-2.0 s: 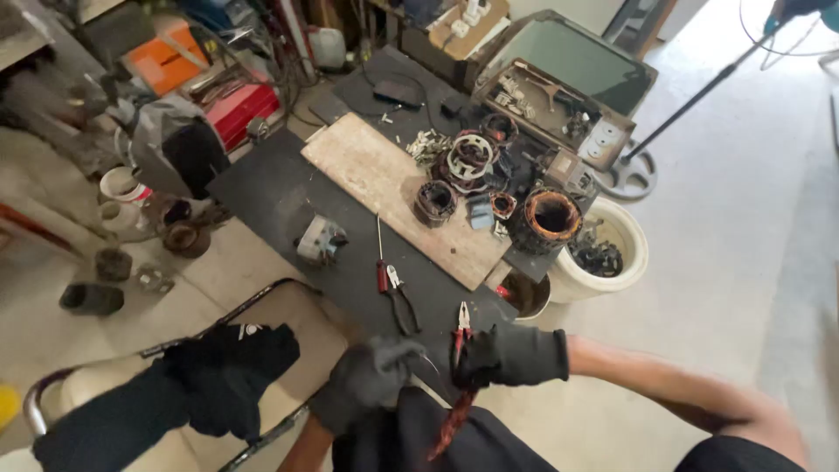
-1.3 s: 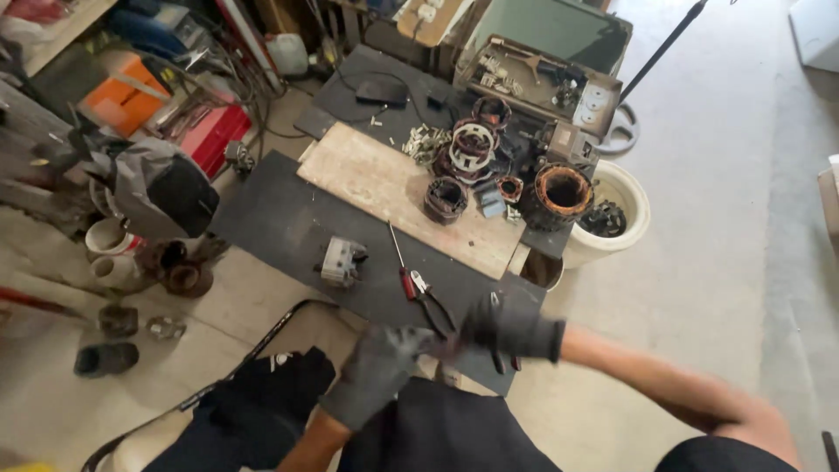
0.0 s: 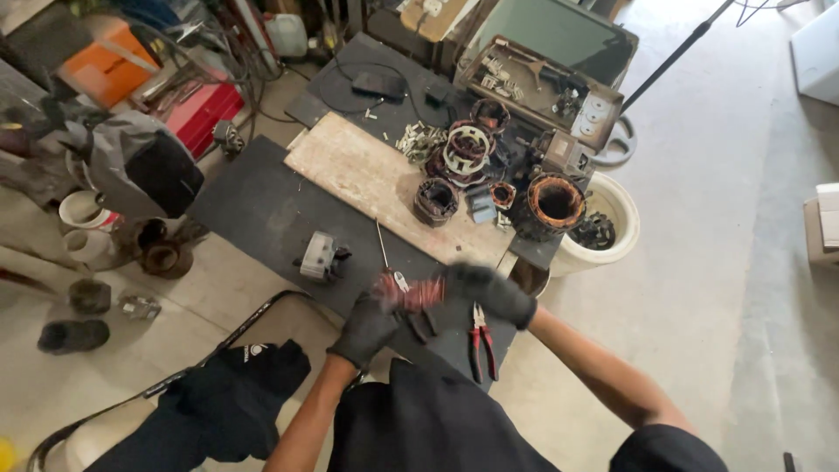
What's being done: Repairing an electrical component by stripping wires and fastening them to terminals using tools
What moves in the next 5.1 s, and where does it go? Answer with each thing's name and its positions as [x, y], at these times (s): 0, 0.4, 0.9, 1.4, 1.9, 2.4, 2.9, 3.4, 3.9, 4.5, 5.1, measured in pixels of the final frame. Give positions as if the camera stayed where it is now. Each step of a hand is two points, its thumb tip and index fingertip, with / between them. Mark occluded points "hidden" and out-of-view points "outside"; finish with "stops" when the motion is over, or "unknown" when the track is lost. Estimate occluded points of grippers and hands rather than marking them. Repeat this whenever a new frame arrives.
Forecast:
coiled copper wire bundle: [413, 292] [395, 272] [386, 260] [378, 284] [379, 247] [361, 261] [374, 264] [365, 286] [411, 254] [393, 229] [393, 229]
black-handled cutting pliers: [413, 309] [413, 309] [413, 309] [413, 309] [413, 309] [413, 309] [413, 309] [413, 309] [413, 309] [413, 309] [430, 296]
left hand: [398, 311]/[395, 280] [402, 290]/[404, 293] [398, 282]/[396, 276] [383, 273]/[397, 262] [386, 248]/[383, 253] [366, 219]/[369, 240] [359, 215]/[373, 224] [367, 234]/[373, 258] [307, 229]/[333, 230] [288, 306]/[296, 305] [263, 313]/[268, 315]
right hand: [456, 282]/[451, 286] [420, 270]/[434, 276] [425, 253]/[424, 261] [406, 276]/[398, 274] [396, 277]/[392, 281] [374, 277]/[392, 300] [379, 285]/[381, 272] [364, 302]/[362, 305] [412, 272]/[410, 267] [412, 271]/[448, 253] [415, 289]/[426, 272]

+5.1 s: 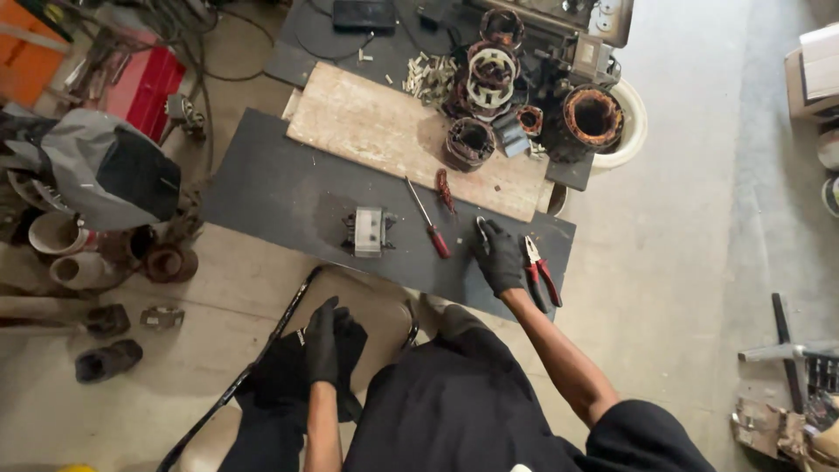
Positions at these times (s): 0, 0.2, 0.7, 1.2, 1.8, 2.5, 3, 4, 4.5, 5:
coiled copper wire bundle: [444, 189] [444, 189] [440, 206] [434, 210] [459, 204] [450, 217] [447, 224] [429, 208] [430, 213] [417, 213]
red-handled screwdriver: [430, 226] [427, 221] [419, 197] [452, 208] stops
left hand: [332, 298]/[334, 297] [348, 277]/[345, 271] [337, 237]/[333, 226] [343, 223]/[338, 221] [352, 235]/[354, 229] [360, 223]/[362, 220] [332, 213]/[329, 217] [345, 234]/[344, 235] [340, 212]/[337, 223] [338, 217]/[327, 227]
right hand: [469, 237]/[475, 217] [427, 223]/[423, 204] [403, 226]/[405, 220] [392, 238]/[396, 232] [416, 223]/[421, 222] [389, 224]/[391, 222] [390, 239]/[390, 236] [388, 223]/[387, 215] [395, 241]/[395, 239] [378, 235]/[378, 230]

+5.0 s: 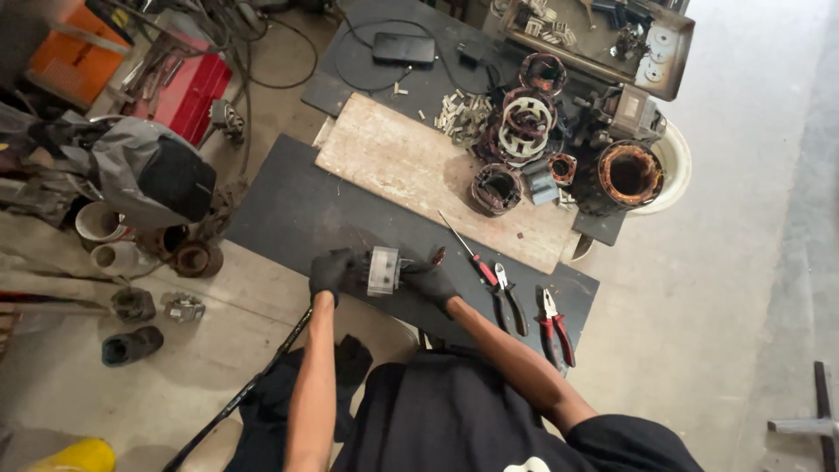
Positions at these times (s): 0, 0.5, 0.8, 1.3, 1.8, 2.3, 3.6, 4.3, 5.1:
left hand: [358, 252]/[347, 258] [367, 256]/[361, 258] [366, 259]/[359, 261] [344, 248]/[342, 255] [363, 263]/[363, 259] [369, 247]/[363, 255] [371, 253]/[362, 255] [365, 271]/[366, 264] [360, 265]/[354, 267]
right hand: [396, 273]/[396, 267] [411, 265]/[415, 258] [412, 287]/[415, 281] [401, 275]/[404, 272] [413, 262]/[416, 257] [395, 270]/[399, 263] [402, 271]/[408, 272] [417, 259]/[422, 254] [420, 273]/[426, 272]

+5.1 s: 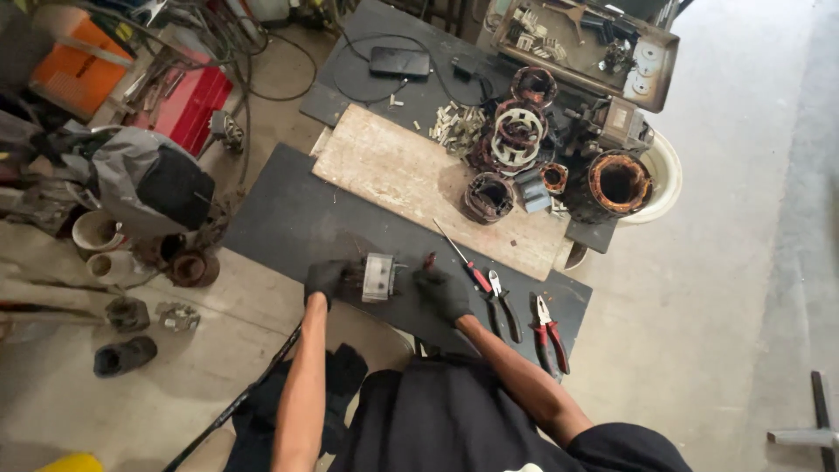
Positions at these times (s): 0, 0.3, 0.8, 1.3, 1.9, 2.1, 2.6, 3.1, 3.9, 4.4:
left hand: [352, 271]/[347, 274] [359, 275]/[358, 277] [366, 253]/[355, 262] [358, 261]/[354, 268] [361, 277]/[364, 265] [369, 254]/[359, 264] [345, 265]/[335, 272] [351, 266]/[352, 262] [355, 274]/[358, 261] [362, 240]/[356, 254]
right hand: [412, 279]/[418, 278] [408, 281]/[411, 266] [392, 280]/[395, 276] [408, 280]/[409, 275] [418, 269]/[419, 269] [389, 275]/[395, 271] [395, 270]/[401, 267] [403, 263]/[405, 259] [405, 266]/[408, 255] [387, 272]/[396, 266]

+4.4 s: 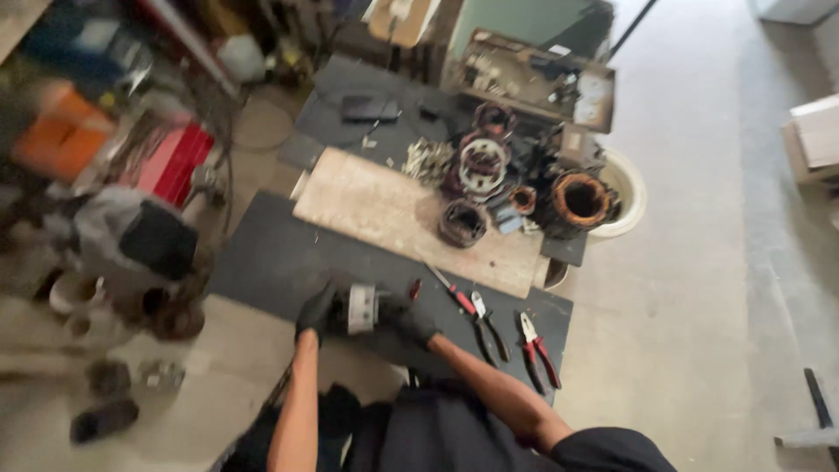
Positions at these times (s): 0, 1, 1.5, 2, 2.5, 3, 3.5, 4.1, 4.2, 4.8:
coiled copper wire bundle: [414, 288] hidden hidden [407, 328] [403, 326] [410, 295] [414, 290] [411, 291] [413, 292] [403, 318]
left hand: [346, 279]/[341, 294] [333, 306]/[334, 302] [344, 317]/[347, 313] [344, 305]/[342, 301] [342, 289]/[339, 297] [350, 290]/[343, 294] [344, 306]/[344, 305] [353, 288]/[347, 302] [353, 285]/[344, 298] [339, 303]/[333, 310]
right hand: [372, 307]/[381, 300] [398, 307]/[395, 290] [394, 299]/[392, 298] [393, 298]/[391, 294] [398, 307]/[401, 307] [375, 314]/[381, 309] [393, 307]/[396, 296] [386, 314]/[388, 310] [380, 312]/[384, 310] [394, 304]/[397, 295]

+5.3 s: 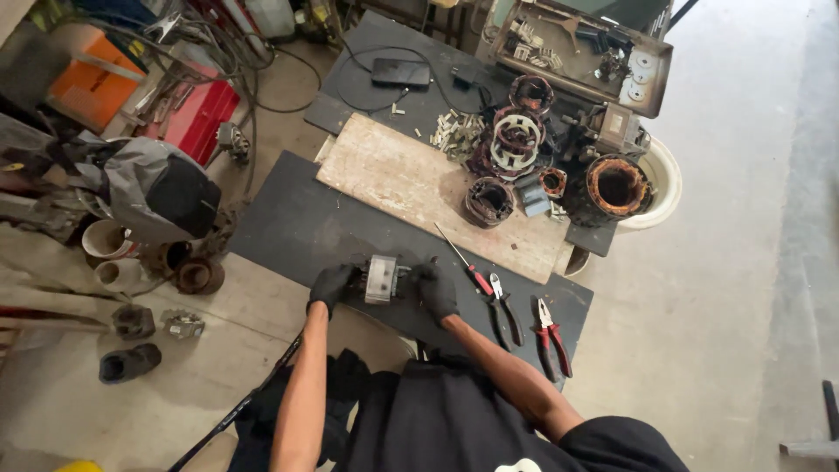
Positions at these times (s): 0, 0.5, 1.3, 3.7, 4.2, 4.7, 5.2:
coiled copper wire bundle: [431, 264] [424, 262] [415, 260] hidden hidden outside outside
left hand: [358, 272]/[353, 270] [368, 251]/[355, 259] [305, 265]/[296, 263] [576, 409]/[573, 403] outside unknown
right hand: [415, 276]/[410, 274] [395, 283]/[398, 279] [401, 275]/[413, 275] unknown

